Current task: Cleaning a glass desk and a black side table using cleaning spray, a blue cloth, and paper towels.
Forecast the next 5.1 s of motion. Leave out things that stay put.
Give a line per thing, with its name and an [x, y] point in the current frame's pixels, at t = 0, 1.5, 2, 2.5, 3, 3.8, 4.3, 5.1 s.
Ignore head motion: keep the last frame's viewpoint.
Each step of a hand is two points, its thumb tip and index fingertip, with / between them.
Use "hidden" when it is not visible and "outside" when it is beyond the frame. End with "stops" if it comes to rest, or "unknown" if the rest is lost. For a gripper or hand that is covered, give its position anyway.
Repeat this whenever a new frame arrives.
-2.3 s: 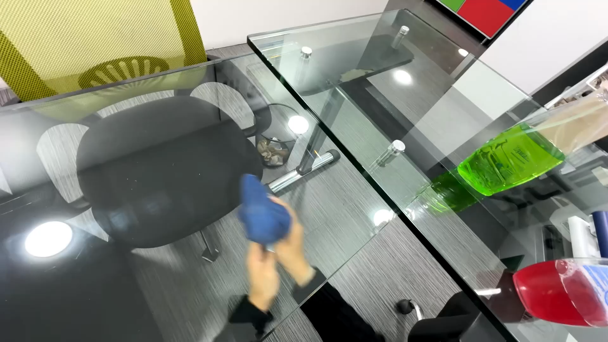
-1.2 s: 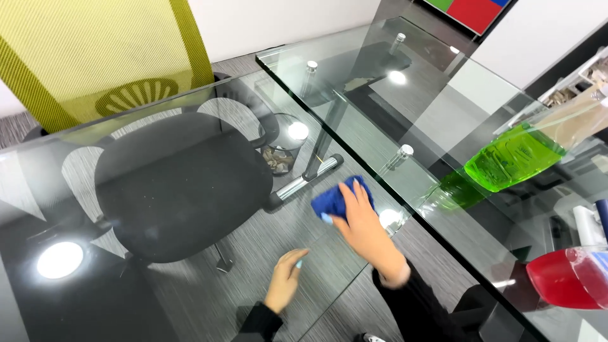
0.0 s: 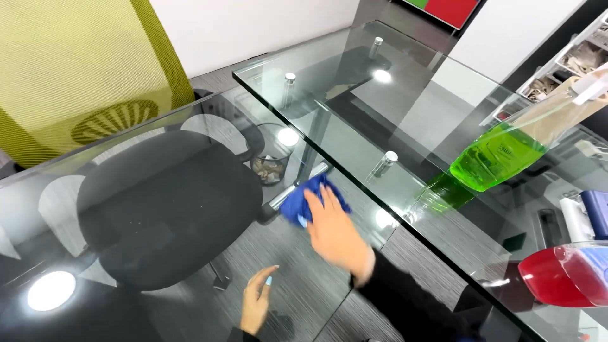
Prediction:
blue cloth: [312, 199] [209, 282] [265, 139] [54, 319] outside outside outside hidden
left hand: [269, 282]/[276, 267] [247, 279]/[248, 259] [247, 304]/[244, 284] outside outside outside outside outside
right hand: [309, 215]/[311, 185] [230, 307]/[200, 284] [261, 152]/[254, 132] outside/[22, 338] outside outside outside unknown

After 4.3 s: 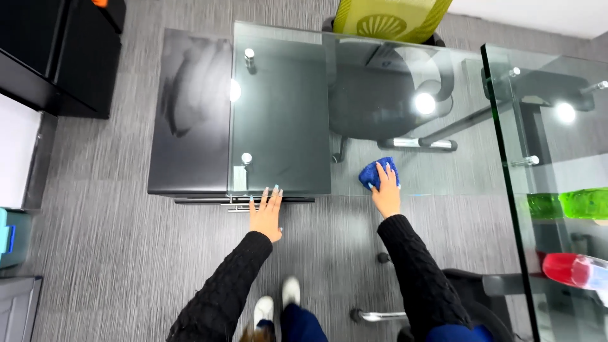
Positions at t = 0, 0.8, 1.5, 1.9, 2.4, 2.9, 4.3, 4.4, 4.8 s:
blue cloth: [378, 174] [254, 179] [450, 145] [376, 94] [257, 131] [208, 160] [216, 170] [217, 169] [239, 75]
left hand: [279, 229]/[279, 190] [267, 241]/[263, 218] [306, 257]/[307, 234] [303, 260]/[301, 242] [296, 242]/[295, 226] [259, 236]/[256, 223] [240, 224]/[235, 210] [239, 224]/[235, 211] [232, 233]/[227, 220]
right hand: [371, 186]/[378, 162] [261, 197]/[243, 182] [438, 149]/[450, 134] [364, 107]/[367, 88] [261, 153]/[245, 135] [218, 175]/[196, 158] [218, 189]/[205, 167] [218, 192]/[206, 168] [236, 88]/[231, 65]

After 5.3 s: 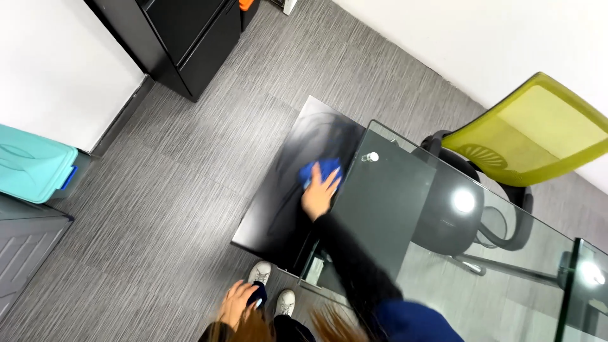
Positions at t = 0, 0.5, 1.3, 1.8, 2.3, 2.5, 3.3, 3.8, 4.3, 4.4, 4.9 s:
blue cloth: [320, 174] [292, 199] [267, 220] [293, 154] [281, 153] [243, 224] outside outside outside outside outside
left hand: [257, 300]/[258, 283] [259, 296]/[259, 278] [254, 284]/[252, 268] [259, 293]/[257, 276] [251, 305]/[247, 290] [245, 302]/[245, 286] outside outside outside outside outside
right hand: [311, 184]/[317, 164] [282, 211]/[284, 187] [264, 241]/[250, 221] [289, 170]/[284, 147] [276, 172]/[268, 153] [239, 248]/[223, 229] outside outside outside outside outside

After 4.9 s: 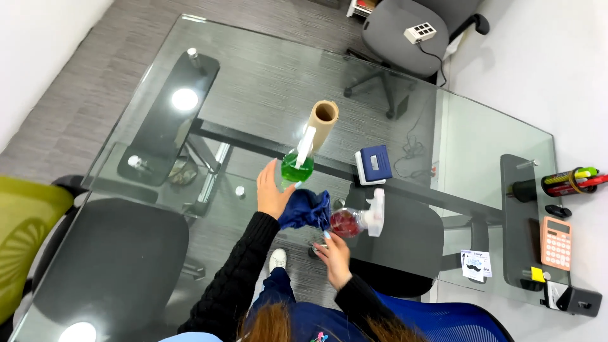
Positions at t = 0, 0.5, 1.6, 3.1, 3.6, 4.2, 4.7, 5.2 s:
green spray bottle: [297, 163] [288, 167] outside outside outside outside outside outside
red spray bottle: [350, 222] [345, 217] [365, 242] stops
left hand: [294, 187]/[274, 160] [299, 171]/[288, 156] outside outside outside outside outside/[316, 339] [307, 325]/[293, 306]
right hand: [327, 236]/[327, 232] [337, 225]/[350, 222] outside outside outside outside outside [262, 340]/[254, 322]

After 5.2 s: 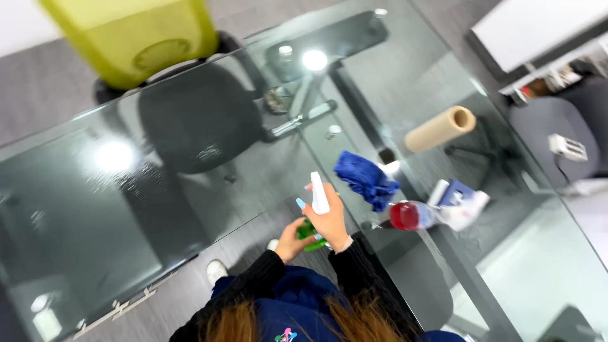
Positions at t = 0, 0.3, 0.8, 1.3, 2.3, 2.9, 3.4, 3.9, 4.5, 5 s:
blue cloth: [366, 181] [366, 181] [366, 181] [366, 181] [368, 184] [478, 186] [439, 168] [429, 140] stops
green spray bottle: [312, 232] [337, 172] [365, 122] [363, 115] [335, 79] stops
red spray bottle: [413, 216] [413, 216] [413, 216] [413, 216] [423, 223] [473, 247] [466, 231] [454, 199] stops
brown paper towel roll: [440, 129] [440, 129] [440, 129] [440, 129] [440, 129] [440, 129] [440, 129] [440, 129] [407, 120] [397, 114]
left hand: [316, 239]/[315, 220] [315, 207]/[308, 185] [292, 203]/[288, 193] [288, 208]/[287, 200] [366, 212]/[382, 195] [468, 194]/[481, 191] [437, 184]/[447, 175] [384, 166]/[387, 158] [321, 123]/[321, 118] [379, 117]/[398, 106]
right hand: [303, 204]/[309, 188] [356, 155]/[371, 136] [387, 90]/[410, 84] [380, 89]/[410, 82] [403, 225]/[413, 230] [455, 247]/[464, 256] [449, 229]/[461, 239] [414, 164]/[423, 161] [391, 116]/[415, 102] [386, 128]/[395, 120]

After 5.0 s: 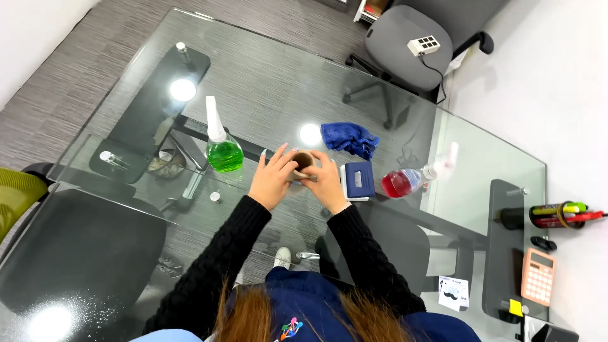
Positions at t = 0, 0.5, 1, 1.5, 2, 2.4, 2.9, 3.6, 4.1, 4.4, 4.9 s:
brown paper towel roll: [301, 165] [284, 166] [280, 161] [299, 178] [284, 154] [285, 157] [266, 173] stops
brown paper towel sheet: hidden [305, 179] [327, 187] [363, 187] [378, 238] [344, 227] [308, 255] [163, 327] [180, 322] [179, 320] [211, 243]
left hand: [287, 182]/[296, 163] [285, 185]/[282, 180] [280, 173]/[277, 167] [294, 165]/[283, 166] [296, 155]/[287, 154] [297, 158]/[293, 148] [285, 250]/[288, 220] outside outside outside outside
right hand: [301, 183]/[303, 172] [320, 177]/[317, 173] [362, 187]/[363, 190] [400, 188]/[395, 194] [398, 212]/[393, 217] [365, 200]/[361, 200] [292, 213]/[291, 212] [170, 279]/[156, 265] outside/[154, 327] outside/[158, 329] [200, 262]/[196, 239]

